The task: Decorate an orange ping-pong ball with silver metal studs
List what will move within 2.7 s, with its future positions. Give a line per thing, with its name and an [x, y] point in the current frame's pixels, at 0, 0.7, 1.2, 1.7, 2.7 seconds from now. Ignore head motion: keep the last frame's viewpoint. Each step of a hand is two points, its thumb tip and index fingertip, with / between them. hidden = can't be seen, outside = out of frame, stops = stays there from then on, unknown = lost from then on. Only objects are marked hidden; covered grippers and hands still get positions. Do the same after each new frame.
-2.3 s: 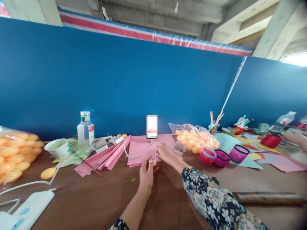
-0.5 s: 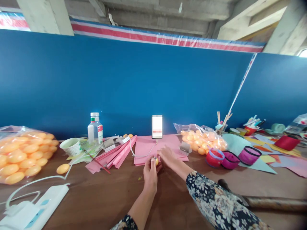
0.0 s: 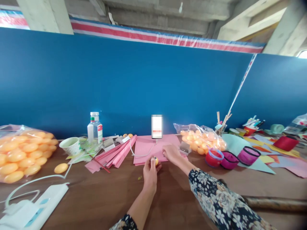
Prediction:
orange ping-pong ball with silver studs: [155, 161] [155, 161] [156, 161] [157, 161] [164, 163]
left hand: [154, 158]/[154, 156] [154, 158]/[154, 156] [154, 158]/[155, 156] [156, 158]/[156, 156] [165, 163]/[163, 157]
right hand: [164, 152]/[164, 154] [165, 149]/[164, 149] [171, 150]/[169, 150] [174, 156]/[169, 155] [183, 166]/[180, 160]

